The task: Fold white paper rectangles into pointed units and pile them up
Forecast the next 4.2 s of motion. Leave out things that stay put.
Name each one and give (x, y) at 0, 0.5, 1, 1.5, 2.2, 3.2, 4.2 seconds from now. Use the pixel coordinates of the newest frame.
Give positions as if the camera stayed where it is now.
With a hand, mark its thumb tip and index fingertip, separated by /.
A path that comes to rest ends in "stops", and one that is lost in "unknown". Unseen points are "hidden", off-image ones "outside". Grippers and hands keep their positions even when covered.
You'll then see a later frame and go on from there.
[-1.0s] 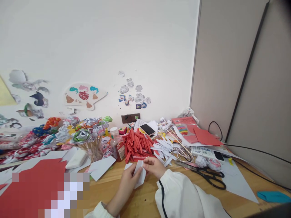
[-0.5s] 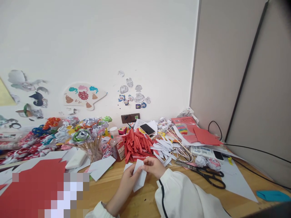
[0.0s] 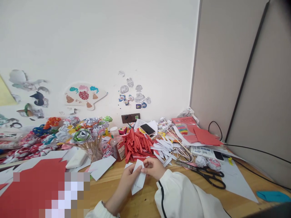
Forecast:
white folding paper: (139, 177) (140, 177) (143, 179) (144, 179) (145, 181) (146, 182) (146, 179)
left hand: (142, 166)/(143, 171) (141, 165)/(142, 172) (141, 165)/(145, 170) (143, 168)/(144, 171) (143, 170)/(145, 171) (143, 171)/(142, 177) (143, 168)/(141, 173)
right hand: (141, 171)/(142, 167) (143, 166)/(144, 166) (144, 168)/(143, 169) (144, 166)/(143, 167) (143, 169)/(142, 167) stops

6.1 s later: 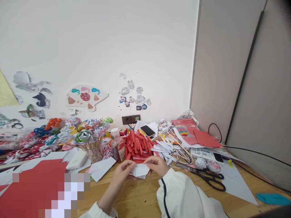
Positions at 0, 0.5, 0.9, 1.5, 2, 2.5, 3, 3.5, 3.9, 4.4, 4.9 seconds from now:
white folding paper: (140, 169) (142, 170) (143, 171) (144, 176) (144, 174) (143, 171) (145, 178) (137, 165) stops
left hand: (136, 163)/(136, 166) (139, 167)/(138, 167) (141, 169)/(139, 170) (143, 172)/(142, 174) (142, 170)/(138, 176) (141, 168)/(140, 173) (144, 180)/(141, 186) (141, 168)/(139, 168) (142, 169)/(141, 169) stops
right hand: (147, 164)/(144, 163) (145, 165)/(144, 166) (146, 167)/(145, 167) (144, 171)/(143, 172) (147, 169)/(145, 169) (150, 165)/(146, 163) (149, 168)/(144, 163) (143, 170)/(143, 164) (141, 168)/(143, 168) (142, 172)/(141, 165) (143, 171)/(142, 165)

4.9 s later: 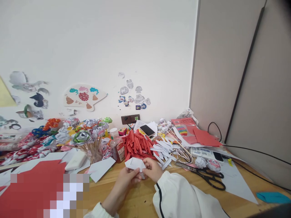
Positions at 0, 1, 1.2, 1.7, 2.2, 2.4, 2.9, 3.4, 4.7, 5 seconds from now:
white folding paper: (135, 165) (140, 166) (140, 167) (139, 168) (141, 167) (142, 168) (142, 170) (141, 169) (141, 168) (141, 170)
left hand: (142, 168)/(140, 170) (135, 165)/(135, 163) (135, 166)/(135, 164) (135, 165)/(135, 166) (139, 167)/(138, 166) (140, 169)/(139, 168) (140, 168)/(139, 169) (139, 167)/(137, 169) (139, 169)/(139, 167) (139, 170)/(137, 169)
right hand: (143, 171)/(141, 165) (145, 163)/(144, 161) (145, 163)/(144, 161) (146, 162)/(145, 163) (144, 170)/(142, 166) (144, 169)/(142, 166) (144, 165)/(143, 168) (145, 165)/(142, 169) (144, 169)/(139, 166) (143, 172)/(140, 169)

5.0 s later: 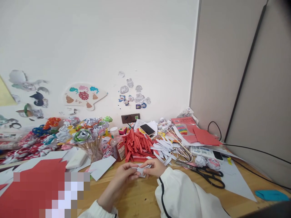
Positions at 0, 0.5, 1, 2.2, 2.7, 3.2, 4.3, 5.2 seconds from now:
white folding paper: (141, 169) (141, 166) (141, 164) (140, 164) stops
left hand: (139, 169)/(138, 167) (139, 165)/(137, 163) (137, 162)/(135, 163) (137, 163)/(138, 166) (133, 159)/(135, 164) (133, 159)/(134, 164) (139, 164)/(137, 170) (140, 164)/(138, 173)
right hand: (144, 170)/(140, 168) (142, 169)/(141, 163) (143, 166)/(142, 169) (142, 165)/(143, 172) (142, 166)/(139, 175) (143, 164)/(138, 172) (142, 166)/(141, 174) (141, 169)/(143, 178)

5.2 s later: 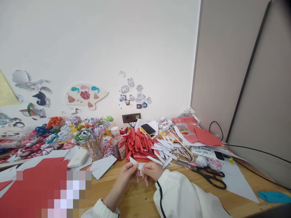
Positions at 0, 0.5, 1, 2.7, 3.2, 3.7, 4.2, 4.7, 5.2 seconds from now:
white folding paper: (139, 164) (137, 163) (136, 164) (163, 144) hidden hidden hidden hidden hidden
left hand: (140, 164)/(139, 172) (138, 163)/(136, 170) (136, 161)/(134, 169) (137, 173)/(139, 165) (137, 167)/(138, 172) (137, 167)/(137, 173) (138, 163)/(136, 170) (140, 169)/(141, 172) (136, 183)/(143, 166)
right hand: (142, 168)/(143, 177) (143, 167)/(144, 176) (145, 162)/(147, 172) (167, 147)/(165, 141) (155, 156)/(152, 153) (147, 168)/(144, 161) (145, 165)/(142, 164) (144, 174)/(144, 173) (146, 172)/(147, 171)

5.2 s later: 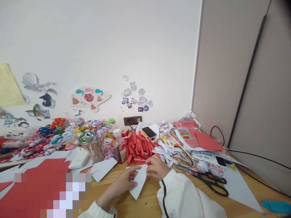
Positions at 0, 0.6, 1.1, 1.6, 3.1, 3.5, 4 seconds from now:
white folding paper: (139, 181) (141, 172) (143, 169) (143, 170) (144, 170) (143, 173) (143, 176)
left hand: (137, 186)/(143, 169) (144, 179)/(144, 167) (144, 179)/(142, 178) (143, 181)/(144, 176) (145, 175)/(145, 178) (147, 173)/(143, 179) (146, 173)/(145, 181)
right hand: (147, 175)/(147, 174) (147, 172)/(146, 166) (146, 170)/(147, 161) (146, 174)/(145, 172) (146, 166)/(146, 162) stops

